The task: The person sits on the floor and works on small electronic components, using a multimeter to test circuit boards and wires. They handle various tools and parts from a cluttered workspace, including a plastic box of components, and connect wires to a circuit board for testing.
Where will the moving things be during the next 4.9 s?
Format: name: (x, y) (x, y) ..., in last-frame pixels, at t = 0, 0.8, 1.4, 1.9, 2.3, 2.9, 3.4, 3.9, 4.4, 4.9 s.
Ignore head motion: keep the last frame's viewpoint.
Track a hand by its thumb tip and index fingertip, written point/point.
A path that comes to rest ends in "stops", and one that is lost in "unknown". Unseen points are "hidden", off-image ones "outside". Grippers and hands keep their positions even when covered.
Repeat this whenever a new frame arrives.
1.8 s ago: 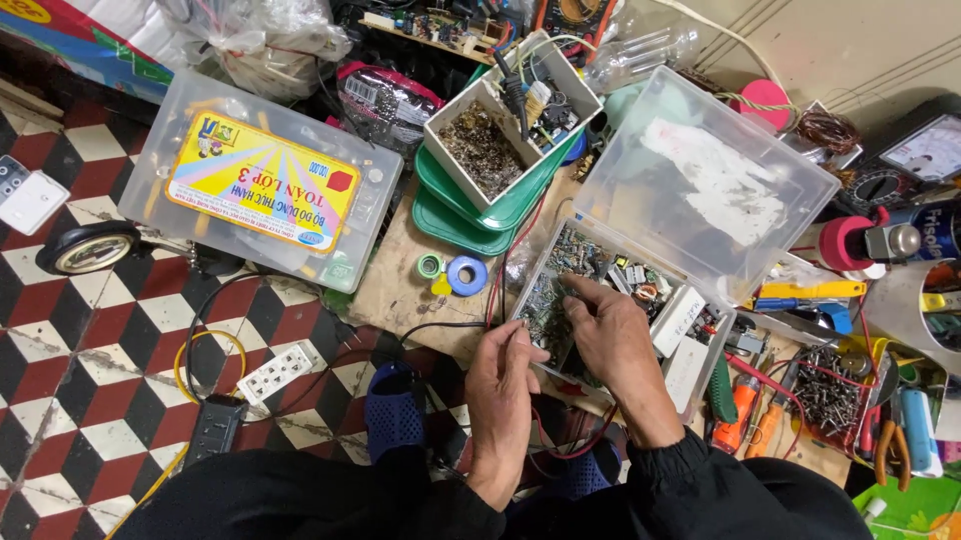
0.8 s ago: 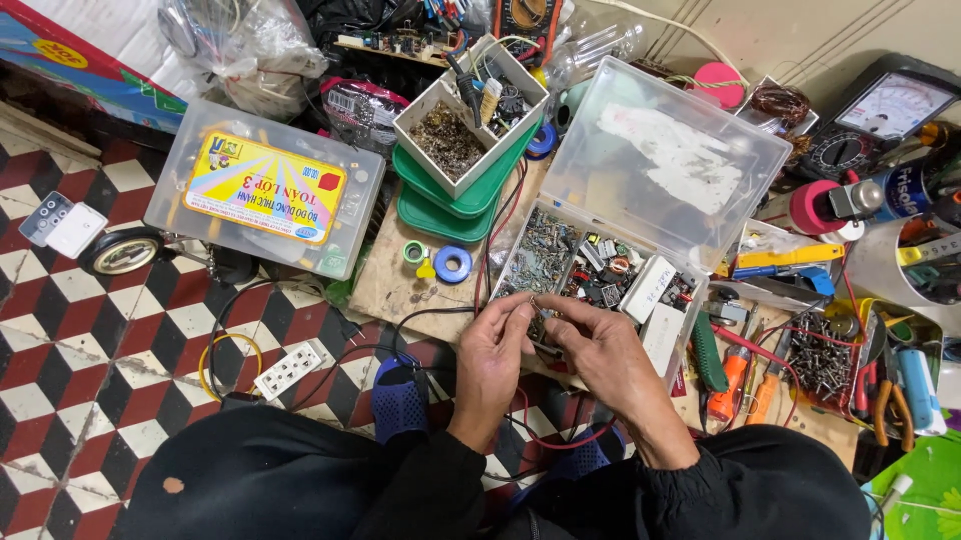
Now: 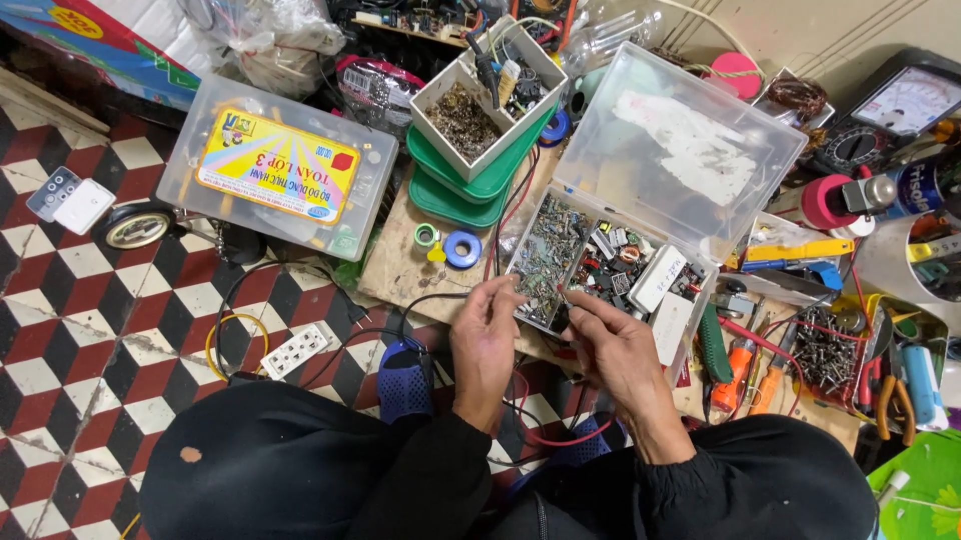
black multimeter probe: (560, 316) hidden hidden hidden hidden (536, 314) (537, 312) (519, 338) (515, 334) (508, 321)
red multimeter probe: (566, 357) (566, 357) (566, 357) (566, 357) (566, 357) hidden hidden hidden hidden (574, 322)
left hand: (505, 292)/(512, 279) (507, 301)/(506, 290) (510, 303)/(509, 290) (511, 301)/(514, 289) (532, 298)/(535, 290) (533, 285)/(543, 290) (523, 280)/(532, 287) (534, 276)/(537, 283) stops
right hand: (578, 314)/(571, 296) (563, 310)/(548, 294) (552, 311)/(538, 294) (565, 308)/(547, 291) (567, 309)/(554, 288) (560, 309)/(543, 282) (553, 321)/(536, 284) (565, 332)/(543, 288) (575, 335)/(547, 299) (579, 332)/(565, 300)

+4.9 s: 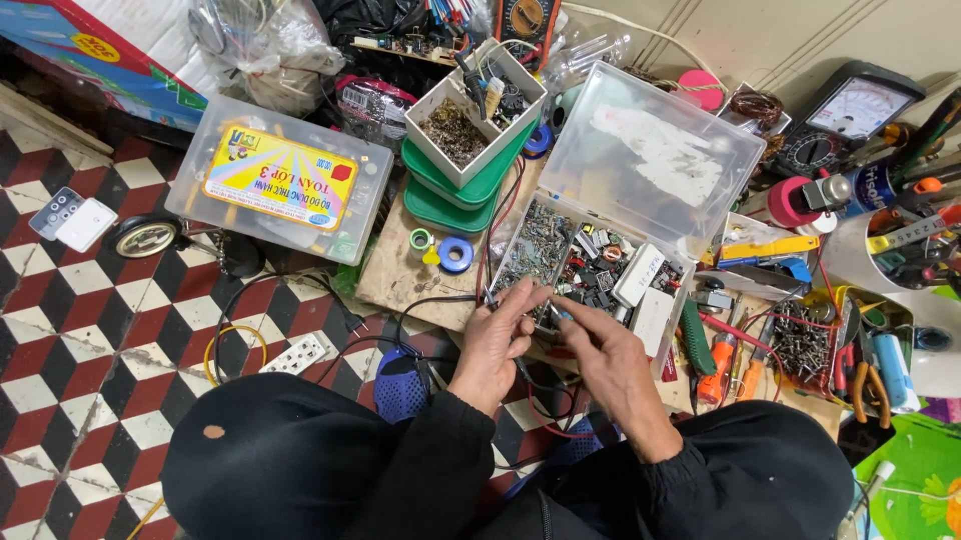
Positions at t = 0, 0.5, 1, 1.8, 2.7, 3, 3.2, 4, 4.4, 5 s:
black multimeter probe: (502, 320) (505, 319) (504, 316) (444, 319) (430, 301) (430, 298) (431, 295) (450, 297) (493, 294) (505, 305)
red multimeter probe: (565, 320) (567, 317) (567, 317) (568, 323) (550, 316) (549, 316) (547, 317) (548, 314) (559, 324) (569, 344)
left hand: (527, 281)/(531, 286) (533, 287)/(534, 281) (536, 291)/(536, 279) (471, 297)/(473, 288) (438, 299)/(432, 287) (440, 297)/(434, 293) (440, 297)/(435, 294) (475, 288)/(464, 286) (532, 290)/(525, 275) (551, 301)/(544, 284)
right hand: (569, 325)/(555, 296) (571, 303)/(562, 288) (572, 304)/(561, 291) (563, 301)/(552, 288) (547, 303)/(538, 291) (547, 306)/(537, 294) (550, 309)/(538, 296) (560, 302)/(546, 293) (566, 304)/(557, 287) (567, 308)/(558, 287)

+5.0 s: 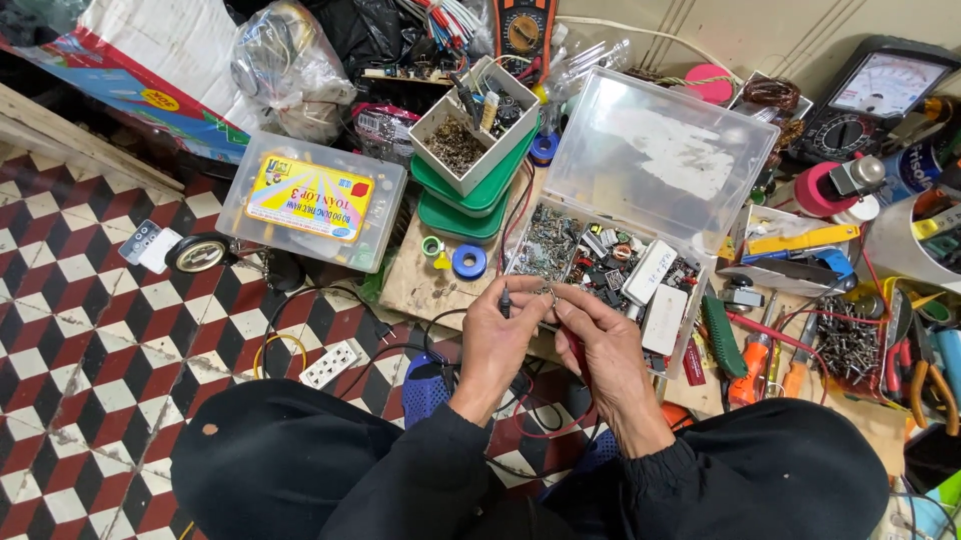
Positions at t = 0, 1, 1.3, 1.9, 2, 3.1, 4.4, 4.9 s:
black multimeter probe: (505, 306) (498, 325) (503, 325) (516, 323) (516, 323) (512, 319) hidden hidden
red multimeter probe: (575, 345) (569, 319) (571, 320) (569, 322) (569, 323) (569, 331) stops
left hand: (548, 301)/(543, 285) (492, 284)/(516, 288) (528, 301)/(542, 296) (546, 314)/(549, 303) (547, 315)/(548, 301) (535, 309)/(540, 304) (539, 312)/(541, 304) (536, 319)/(541, 313)
right hand: (563, 307)/(555, 287) (570, 312)/(562, 299) (574, 313)/(565, 299) (570, 318)/(559, 303) (571, 317)/(560, 303) (568, 317)/(559, 300) (571, 322)/(562, 307) (572, 328)/(556, 313)

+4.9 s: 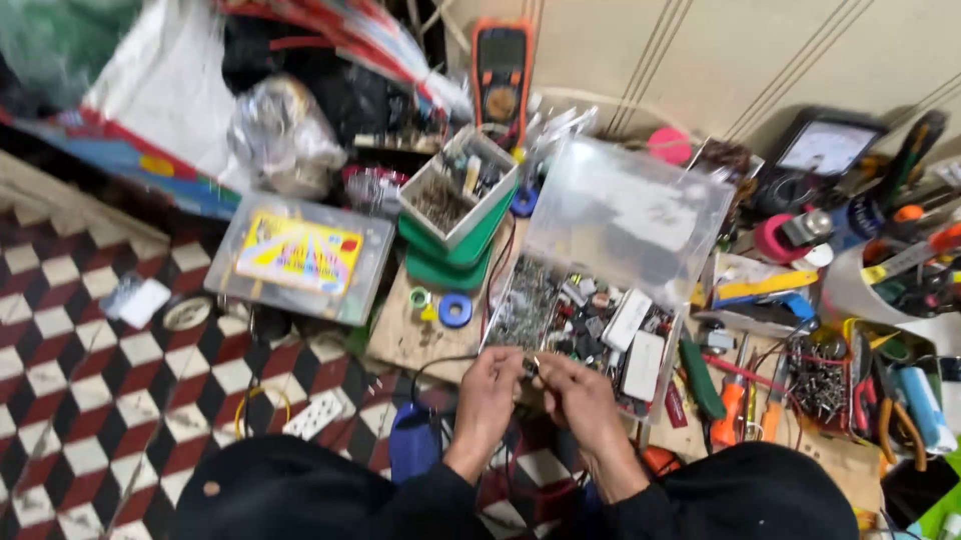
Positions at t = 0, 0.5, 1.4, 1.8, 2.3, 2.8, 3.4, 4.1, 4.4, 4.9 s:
black multimeter probe: hidden (494, 371) hidden hidden hidden hidden (512, 308) (497, 312) (490, 314) (477, 317)
red multimeter probe: (547, 381) (540, 381) (565, 344) (566, 340) (567, 340) (570, 339) (573, 339) (579, 350) (589, 358) (558, 323)
left hand: (516, 363)/(521, 357) (511, 359)/(517, 357) (527, 333)/(529, 304) (522, 335)/(519, 313) (522, 325)/(523, 303) (514, 321)/(507, 323) (513, 312)/(510, 307) (515, 301)/(514, 301) (515, 301)/(506, 297) (514, 318)/(511, 318)
right hand: (550, 370)/(535, 356) (540, 365)/(532, 353) (565, 345)/(560, 335) (565, 343)/(556, 331) (564, 343)/(560, 333) (570, 342)/(563, 334) (573, 345)/(564, 335) (574, 353)/(572, 341) (583, 360)/(581, 347) (542, 327)/(543, 317)

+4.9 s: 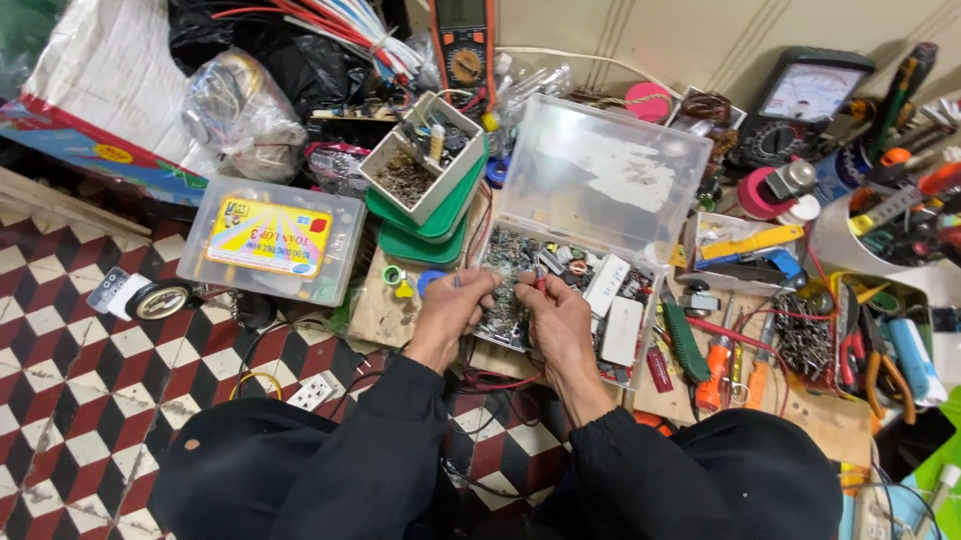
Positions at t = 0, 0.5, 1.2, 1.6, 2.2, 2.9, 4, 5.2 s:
red multimeter probe: (541, 283) (521, 274) (534, 291) (540, 310) (531, 325) (533, 327) (527, 372) (525, 366)
tiny resistor with wire leads: (503, 278) (496, 272) hidden hidden (505, 324) (508, 327) (497, 329) (500, 328)
left hand: (495, 282)/(493, 283) (485, 275)/(489, 278) (469, 286)/(493, 287) (477, 315)/(492, 294) (499, 328)/(498, 318) (501, 334)/(503, 325) (483, 331)/(488, 326) (487, 334)/(491, 328)
right hand: (523, 289)/(525, 279) (500, 276)/(498, 279) (511, 289)/(507, 298) (518, 312)/(514, 323) (513, 327)/(519, 343) (515, 329)/(524, 348) (515, 340)/(513, 323) (521, 338)/(509, 326)

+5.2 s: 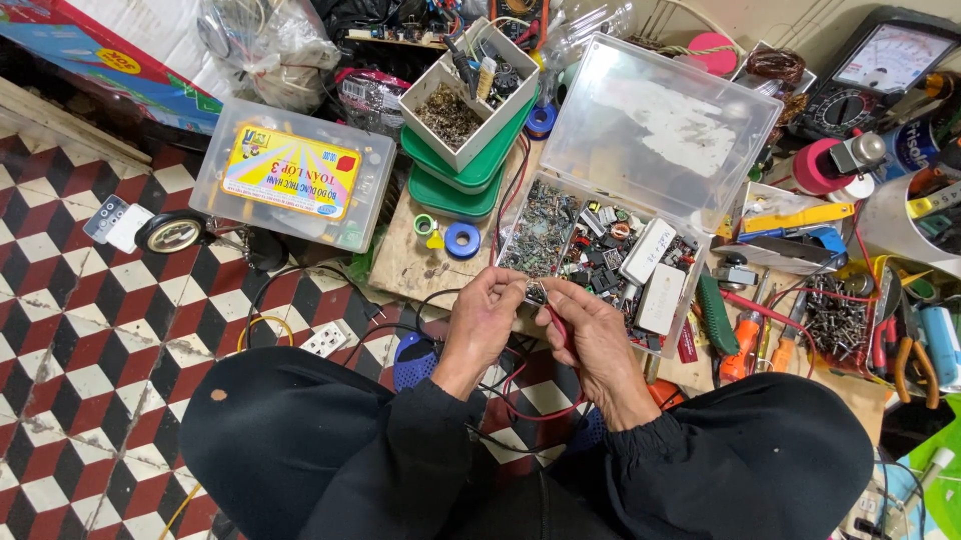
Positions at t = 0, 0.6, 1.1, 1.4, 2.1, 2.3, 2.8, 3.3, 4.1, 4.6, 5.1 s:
black multimeter probe: hidden hidden hidden hidden hidden hidden (472, 320) (518, 295) (568, 266) stops
red multimeter probe: (557, 322) (557, 322) (558, 302) (557, 307) (545, 298) (545, 283) hidden hidden hidden hidden hidden
tiny resistor with wire leads: (533, 282) (533, 281) (538, 259) (537, 267) hidden hidden hidden hidden hidden hidden hidden
left hand: (519, 287)/(523, 282) (520, 286)/(523, 280) (527, 271)/(532, 260) (523, 279)/(528, 267) (479, 289)/(482, 277) (445, 297)/(450, 284) (463, 274)/(471, 263) (490, 256)/(498, 255) (551, 266)/(546, 245) (544, 288)/(548, 302) (529, 294)/(538, 287)
right hand: (557, 294)/(544, 281) (557, 294)/(546, 279) (562, 278)/(552, 258) (559, 282)/(550, 264) (546, 280)/(542, 266) (547, 267)/(544, 254) (553, 248)/(549, 260) (565, 259)/(549, 268) (599, 262)/(575, 246) (610, 257)/(589, 238) (597, 263)/(590, 241)

